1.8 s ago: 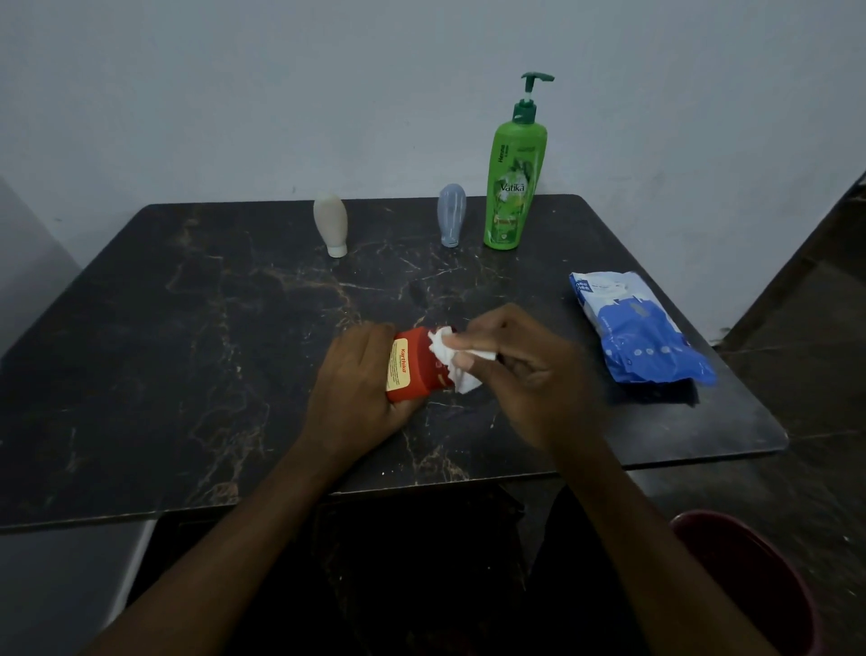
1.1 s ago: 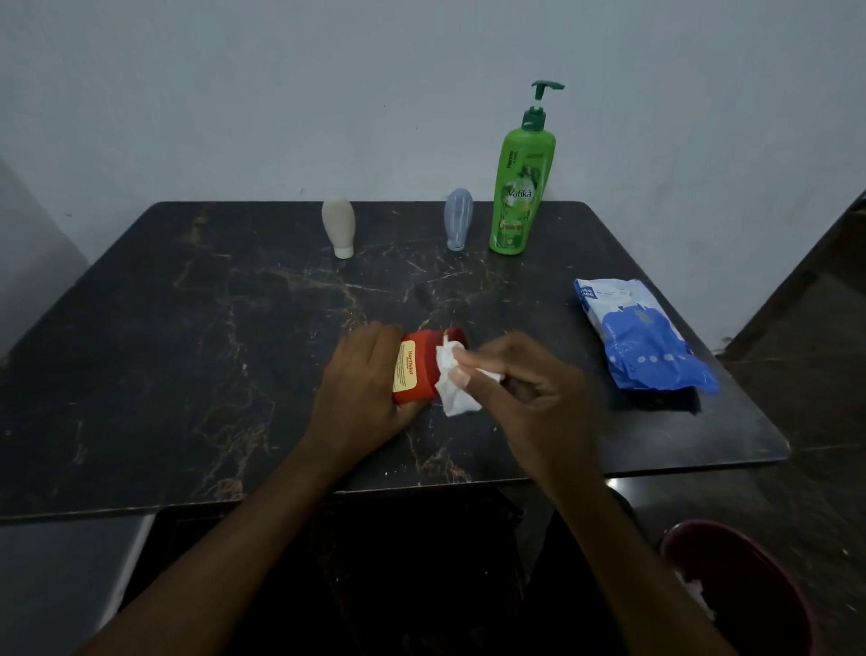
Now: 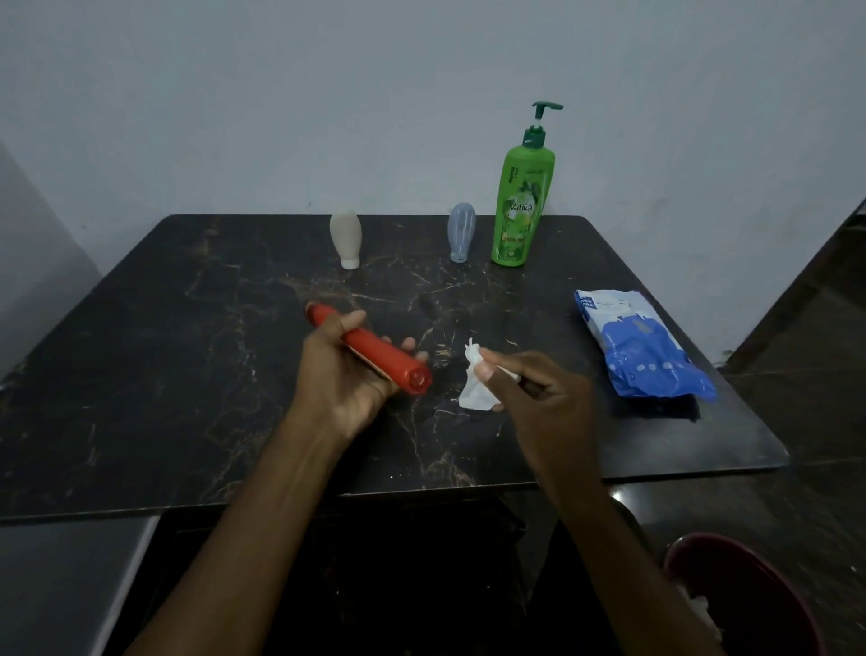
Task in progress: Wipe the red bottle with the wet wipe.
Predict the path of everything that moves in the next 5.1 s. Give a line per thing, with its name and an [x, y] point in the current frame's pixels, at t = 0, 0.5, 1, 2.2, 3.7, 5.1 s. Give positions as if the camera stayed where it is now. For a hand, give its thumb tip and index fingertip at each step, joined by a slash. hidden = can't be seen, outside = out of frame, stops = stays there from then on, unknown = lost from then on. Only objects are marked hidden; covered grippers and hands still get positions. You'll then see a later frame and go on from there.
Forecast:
red shampoo bottle: [368, 348] [390, 361] [393, 363] [393, 367] [399, 367] [402, 374]
white wet wipe: [478, 381] [438, 383] [447, 382] [461, 400] [471, 408] [483, 386]
left hand: [371, 312]/[378, 317] [397, 323]/[421, 348] [402, 324]/[423, 349] [407, 330]/[415, 355] [420, 338]/[424, 352] [420, 343]/[415, 359]
right hand: [483, 367]/[484, 349] [455, 381]/[444, 350] [458, 376]/[454, 355] [468, 390]/[463, 378] [465, 378]/[472, 387] [486, 363]/[489, 361]

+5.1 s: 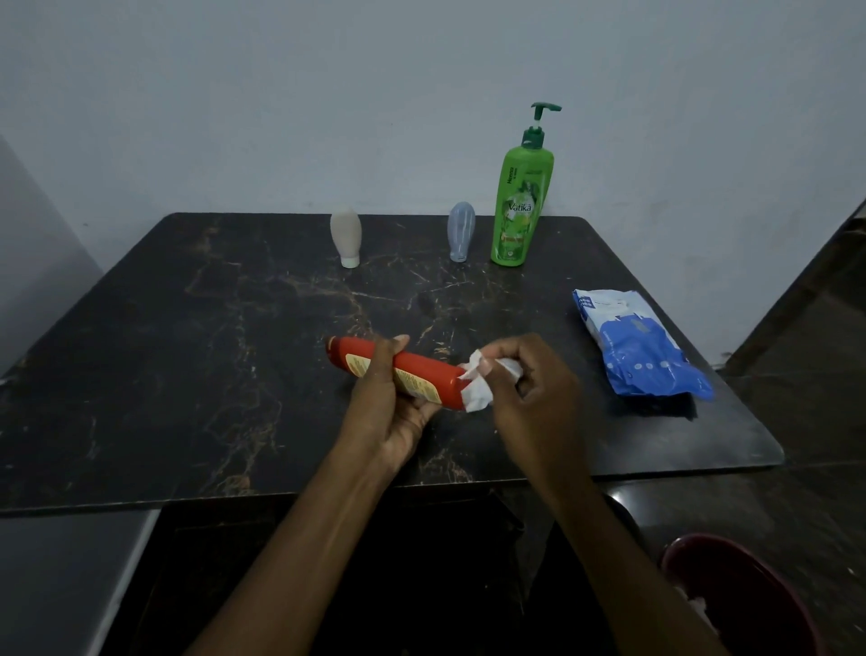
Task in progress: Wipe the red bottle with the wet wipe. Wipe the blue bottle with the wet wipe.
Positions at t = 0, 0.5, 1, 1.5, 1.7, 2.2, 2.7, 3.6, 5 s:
red shampoo bottle: [401, 371] [393, 365] [402, 367] [393, 281] [396, 265] [393, 217] [408, 206] stops
white wet wipe: [480, 381] [472, 385] [483, 365] [441, 348] [442, 327] [472, 299] [470, 271] [472, 273] [494, 265]
left hand: [419, 339]/[413, 356] [416, 337]/[411, 354] [430, 340]/[414, 348] [434, 274]/[366, 239] [412, 256]/[376, 206] [396, 207]/[388, 170] [408, 198]/[402, 168] [404, 201]/[400, 170] [463, 221]/[470, 212]
right hand: [483, 359]/[487, 356] [465, 369]/[468, 368] [482, 350]/[482, 343] [443, 328]/[428, 325] [444, 309]/[432, 306] [474, 286]/[471, 274] [464, 274]/[465, 263] [470, 270]/[467, 270] [493, 268]/[493, 257]

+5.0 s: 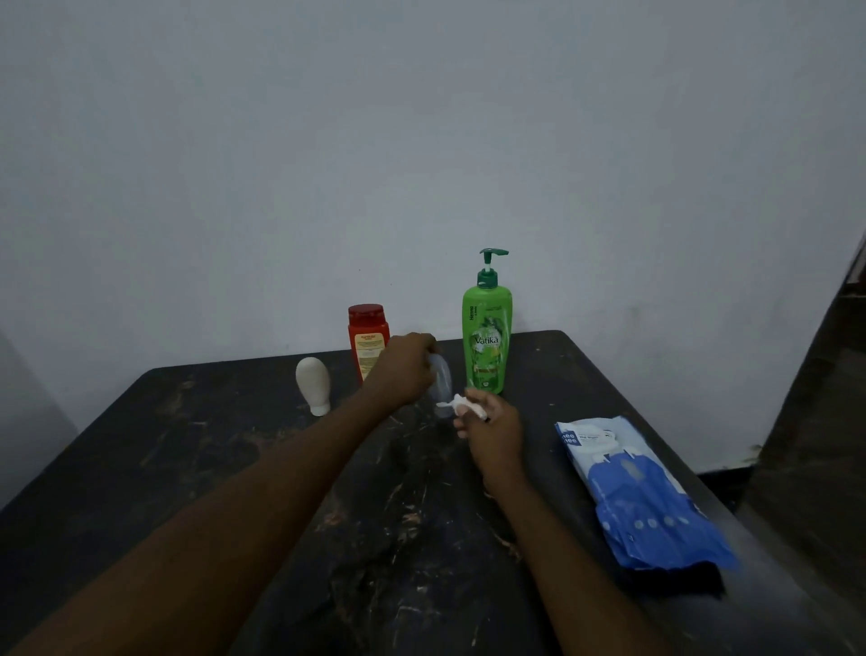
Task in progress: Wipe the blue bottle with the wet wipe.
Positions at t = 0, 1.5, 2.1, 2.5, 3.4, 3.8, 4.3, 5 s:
white wet wipe: [464, 406] [478, 549] [449, 578] [430, 601] [430, 603] [431, 590] [474, 567] [433, 578]
small blue bottle: [440, 381] [421, 574] [415, 572] [413, 572] [415, 572] [413, 572] [417, 578] [413, 580]
left hand: [426, 364]/[433, 353] [397, 616]/[385, 581] [395, 617]/[387, 578] [396, 618]/[388, 581] [395, 620]/[389, 584] [394, 622]/[386, 587] [394, 623]/[387, 591] [395, 625]/[384, 595]
right hand: [463, 408]/[462, 397] [479, 551]/[478, 529] [450, 577]/[442, 578] [424, 607]/[420, 606] [424, 597]/[417, 590] [426, 585]/[416, 579] [472, 561]/[466, 553] [442, 581]/[424, 567]

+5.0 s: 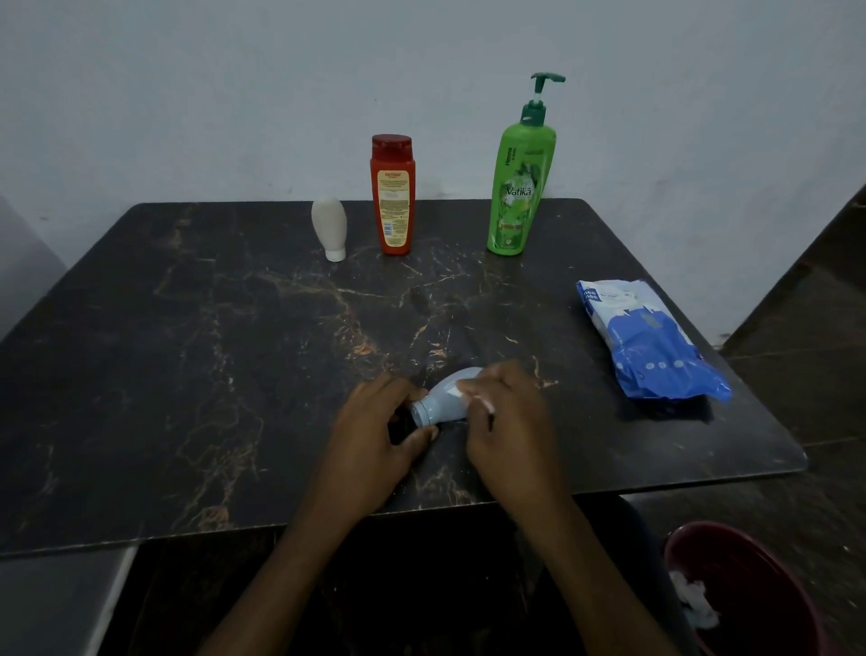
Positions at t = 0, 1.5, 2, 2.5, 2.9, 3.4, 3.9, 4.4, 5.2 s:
white wet wipe: [470, 395] [454, 415] [501, 380] [509, 383] [456, 388] [502, 396] [506, 397] [511, 397] [502, 398]
right hand: [478, 397]/[461, 386] [452, 414]/[443, 400] [501, 378]/[502, 362] [509, 379]/[496, 366] [475, 393]/[455, 378] [531, 384]/[537, 387] [509, 397]/[500, 384] stops

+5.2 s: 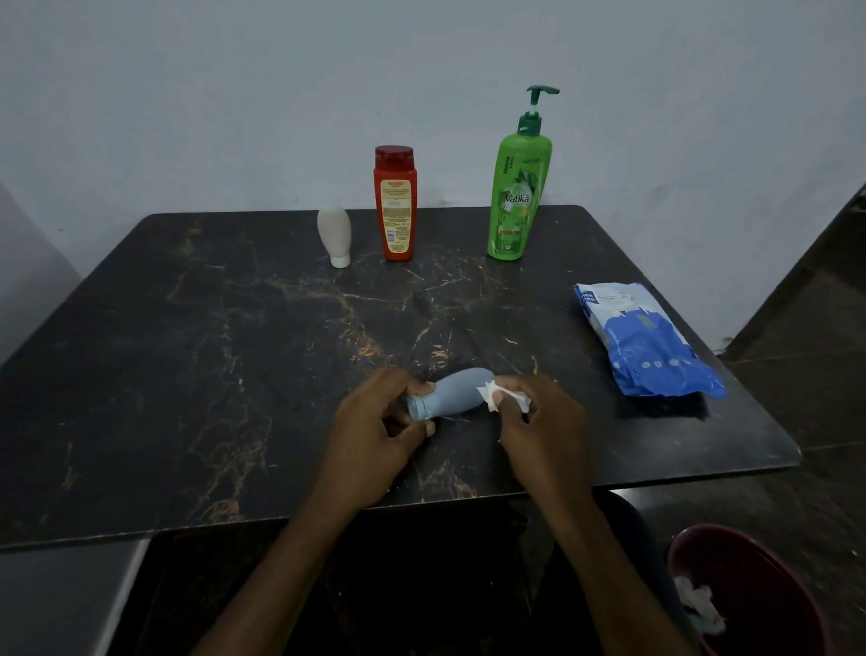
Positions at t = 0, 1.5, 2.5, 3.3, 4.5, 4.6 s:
white wet wipe: [501, 395] [509, 395] [432, 419] [506, 401] [495, 393] [511, 394]
right hand: [509, 394]/[505, 381] [517, 398]/[507, 383] [436, 424]/[421, 411] [502, 400]/[495, 392] [501, 395]/[495, 380] [517, 393]/[510, 378]

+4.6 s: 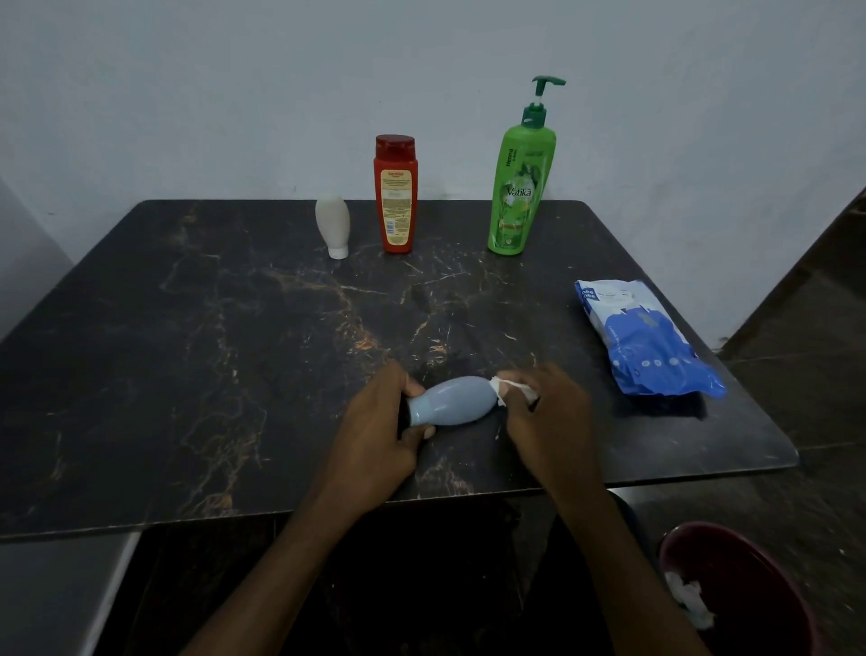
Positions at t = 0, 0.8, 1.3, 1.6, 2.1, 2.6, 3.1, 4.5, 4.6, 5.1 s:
white wet wipe: [510, 391] [502, 387] [477, 392] [478, 397] [469, 377] [432, 381] [485, 355] [450, 364] [438, 363] [454, 395]
small blue bottle: [452, 402] [449, 399] [446, 397] [446, 394] [426, 391] [421, 393] [427, 374] [422, 387] [417, 386] [410, 377]
left hand: [430, 428]/[421, 403] [406, 419]/[424, 397] [419, 419]/[437, 382] [422, 426]/[437, 379] [420, 416]/[417, 378] [422, 414]/[412, 388] [410, 394]/[399, 367] [416, 403]/[406, 370] [414, 398]/[404, 369] [427, 378]/[425, 351]
right hand: [516, 390]/[509, 375] [506, 385]/[501, 367] [479, 394]/[468, 378] [469, 404]/[467, 387] [477, 384]/[464, 361] [446, 389]/[425, 372] [482, 356]/[476, 343] [440, 357]/[436, 352] [427, 358]/[421, 355] [447, 387]/[439, 383]

